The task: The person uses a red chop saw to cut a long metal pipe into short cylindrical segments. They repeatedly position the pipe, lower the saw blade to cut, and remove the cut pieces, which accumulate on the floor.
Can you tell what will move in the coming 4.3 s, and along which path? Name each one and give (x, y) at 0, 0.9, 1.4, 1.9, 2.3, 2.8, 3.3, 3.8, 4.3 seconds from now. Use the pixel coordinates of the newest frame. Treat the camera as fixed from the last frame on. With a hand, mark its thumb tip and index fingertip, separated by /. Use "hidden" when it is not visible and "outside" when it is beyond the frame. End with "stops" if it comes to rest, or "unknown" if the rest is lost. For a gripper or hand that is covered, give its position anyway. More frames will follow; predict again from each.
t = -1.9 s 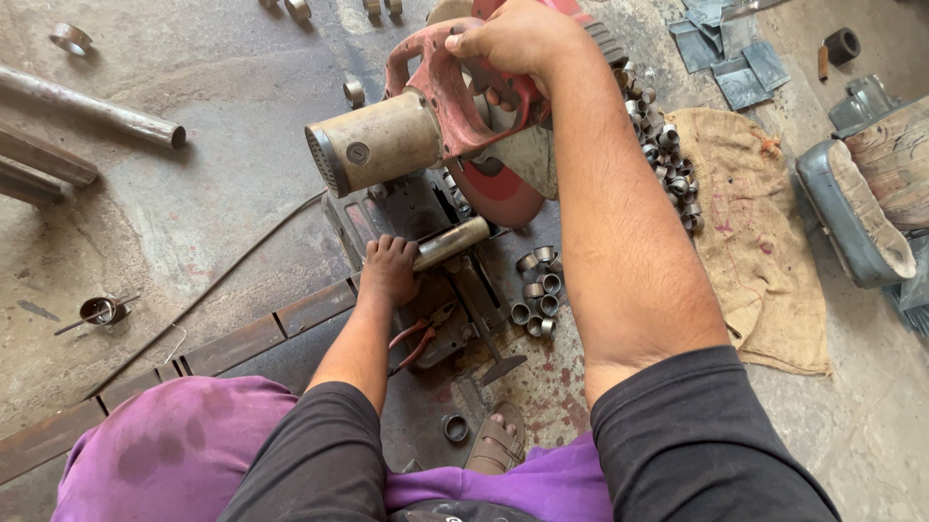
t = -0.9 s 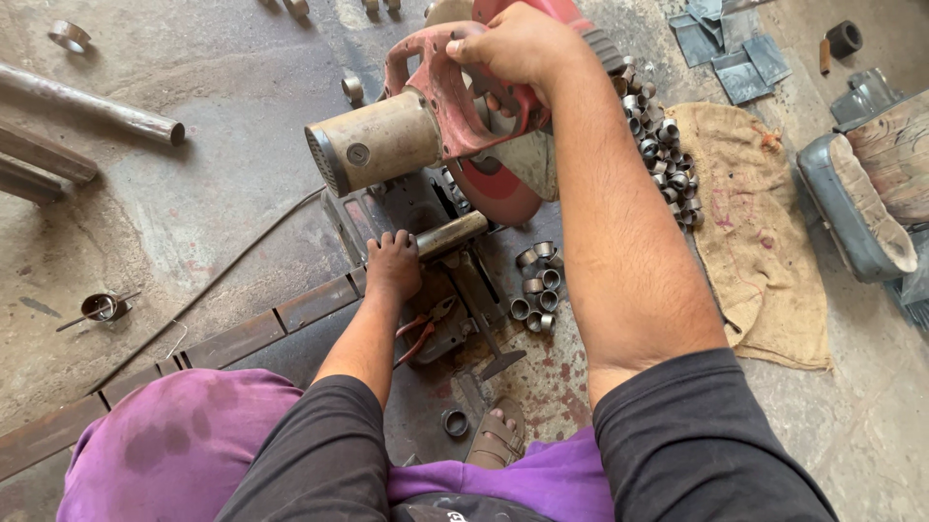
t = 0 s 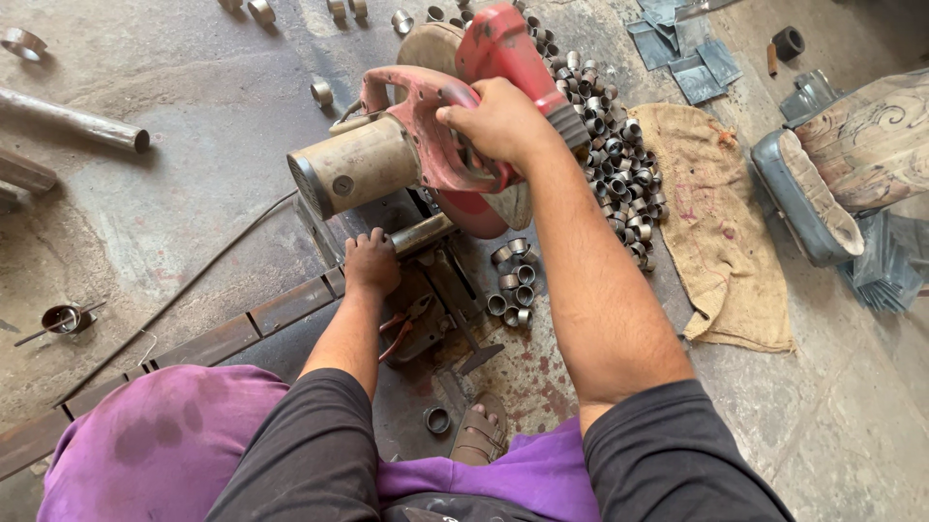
red chop saw: (443, 141) (443, 150) (440, 144) (445, 145) (445, 147) (448, 149) (448, 158) (449, 162) (448, 166)
right hand: (442, 118)/(453, 124) (447, 138)/(458, 142) (440, 137)/(450, 134) (439, 135)/(452, 134) (442, 138)/(454, 136) (444, 144)/(458, 141) (447, 154)/(460, 149) (451, 168)/(461, 152) (455, 179)/(468, 156)

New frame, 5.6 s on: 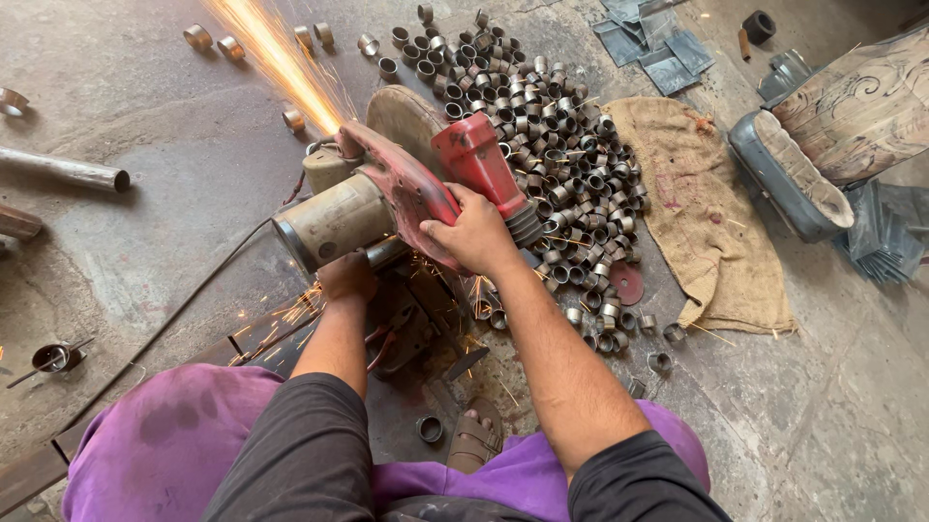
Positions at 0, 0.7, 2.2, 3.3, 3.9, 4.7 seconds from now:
red chop saw: (411, 200) (412, 204) (391, 153) (354, 131) (358, 141) (355, 142)
short metal pipe: (386, 252) (386, 253) (378, 271) (328, 248) (388, 241) (347, 230)
left hand: (368, 273)/(361, 257) (361, 265)/(359, 251) (387, 287)/(348, 240) (293, 246)/(297, 258) (390, 242)/(375, 242) (322, 228)/(324, 237)
right hand: (425, 228)/(439, 190) (434, 236)/(440, 200) (389, 129)/(397, 120) (330, 71)/(353, 75) (333, 79)/(351, 75) (337, 80)/(364, 74)

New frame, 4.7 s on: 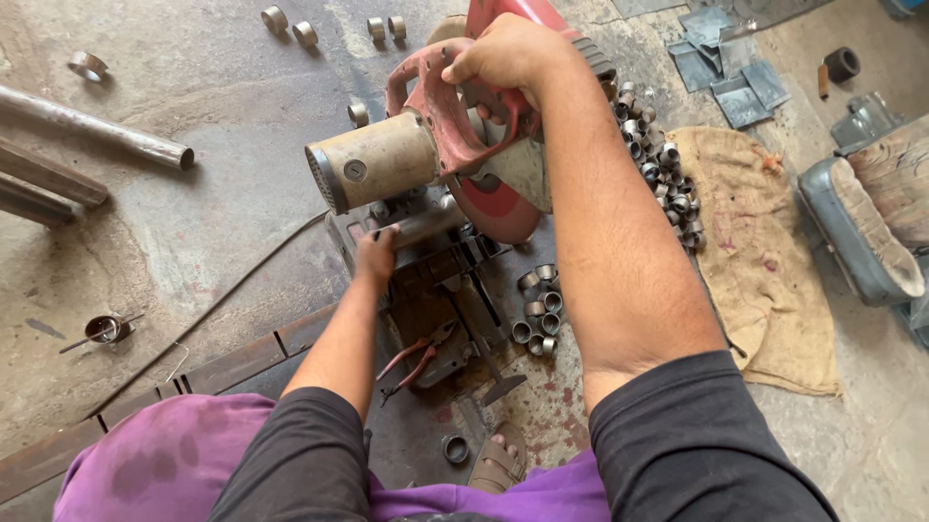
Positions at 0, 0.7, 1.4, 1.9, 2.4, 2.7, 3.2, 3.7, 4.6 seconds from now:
short metal pipe: (424, 226) (443, 227) (421, 224) (444, 266) (447, 252) stops
red-handled pliers: (427, 348) (427, 348) (427, 348) (427, 348) (427, 348) (427, 348) (424, 335) (410, 339) (379, 300)
left hand: (394, 226)/(391, 236) (421, 219)/(412, 231) (392, 223)/(388, 225) (409, 289)/(407, 267) (420, 276)/(413, 263) (430, 314)/(426, 289) (408, 371)/(412, 349) (389, 366)/(400, 349) (359, 338)/(368, 323)
right hand: (452, 78)/(474, 76) (455, 85)/(476, 84) (454, 82)/(471, 80) (454, 88)/(474, 86) (458, 88)/(471, 89) (454, 94)/(474, 96) (460, 96)/(474, 92) stops

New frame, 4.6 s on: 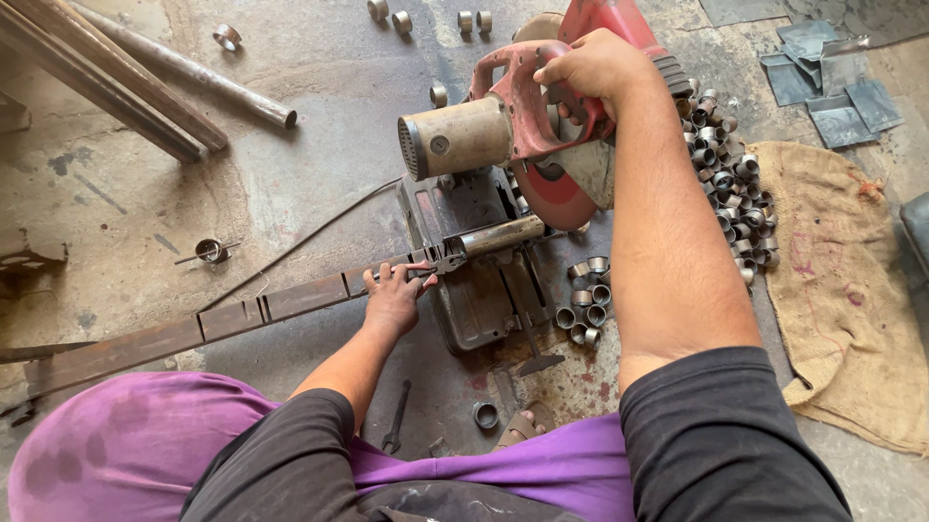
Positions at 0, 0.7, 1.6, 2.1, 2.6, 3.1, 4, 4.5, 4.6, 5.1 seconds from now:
red chop saw: (528, 125) (525, 125) (528, 137) (528, 143) (530, 146) (530, 146) (531, 149) stops
left hand: (407, 302)/(417, 289) (425, 272)/(419, 257) (434, 266)/(422, 251) (433, 266)/(424, 250) (437, 265)/(423, 248) (439, 264)/(424, 248) (440, 264)/(424, 251) (437, 267)/(425, 251) (423, 269)/(427, 246) (435, 267)/(426, 250)
right hand: (543, 80)/(555, 77) (538, 85)/(548, 80) (547, 121)/(551, 120) (551, 135)/(554, 133) (549, 139)/(552, 139) (548, 137)/(554, 138) (552, 142)/(559, 144) (553, 148)/(564, 149) (552, 150)/(563, 151) (553, 157)/(564, 156)

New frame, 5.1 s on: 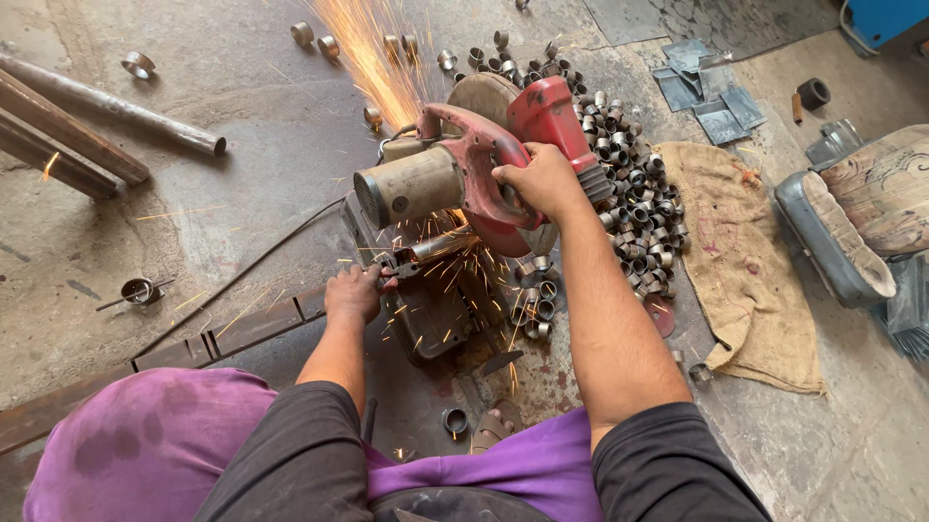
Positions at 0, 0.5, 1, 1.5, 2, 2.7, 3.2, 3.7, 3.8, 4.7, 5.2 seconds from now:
red chop saw: (478, 173) (478, 177) (479, 181) (479, 184) (483, 187) (484, 191) (487, 193) (489, 195) (489, 196) (476, 139) (464, 133)
short metal pipe: (444, 244) (445, 244) (446, 244) (447, 244) (446, 242) (438, 242) (440, 242) (442, 243) (442, 243) (432, 225) (444, 233)
right hand: (498, 175)/(507, 172) (500, 181)/(509, 177) (500, 189)/(510, 184) (504, 197)/(509, 186) (505, 203)/(509, 189) (499, 210)/(507, 191) (503, 214)/(509, 195) (504, 215)/(511, 193) (504, 215)/(510, 194) (476, 110)/(487, 104) (460, 90)/(476, 92)

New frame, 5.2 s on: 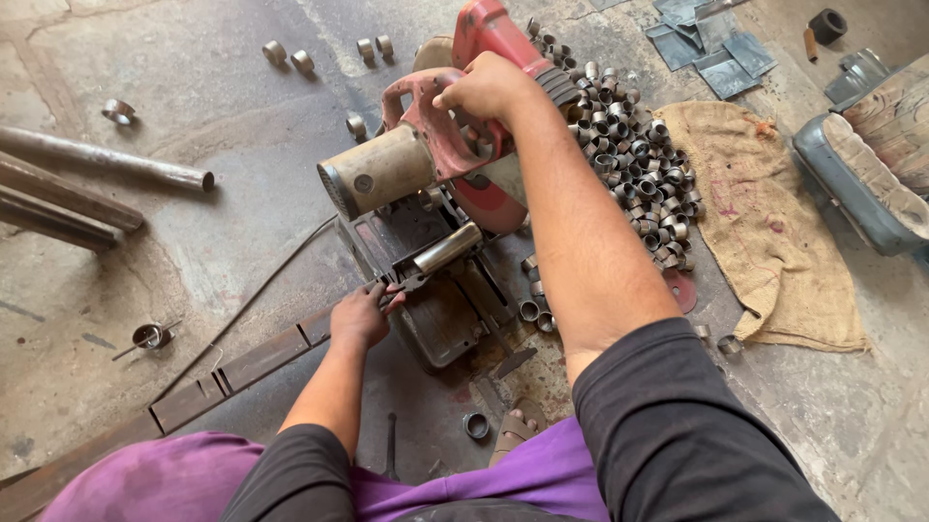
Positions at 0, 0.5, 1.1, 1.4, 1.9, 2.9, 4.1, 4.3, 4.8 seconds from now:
red chop saw: (450, 148) (444, 147) (435, 144) (435, 143) (431, 141) (431, 151) (442, 175) stops
short metal pipe: (447, 248) (422, 244) (435, 227) (442, 227) (435, 251) (445, 249) stops
red-handled pliers: (395, 291) (367, 295) (398, 264) (401, 262) (380, 291) (395, 287) stops
left hand: (402, 297)/(384, 286) (365, 304)/(354, 283) (396, 273)/(382, 267) (407, 264)/(388, 262) (381, 298)/(367, 283) (402, 292)/(382, 281) stops
right hand: (440, 105)/(457, 104) (432, 104)/(457, 100) (421, 92)/(443, 84) (425, 93)/(446, 94) (414, 90)/(435, 94) (425, 105)/(439, 106) (457, 160)/(463, 159) (459, 164)/(465, 163) (462, 165)/(472, 166)

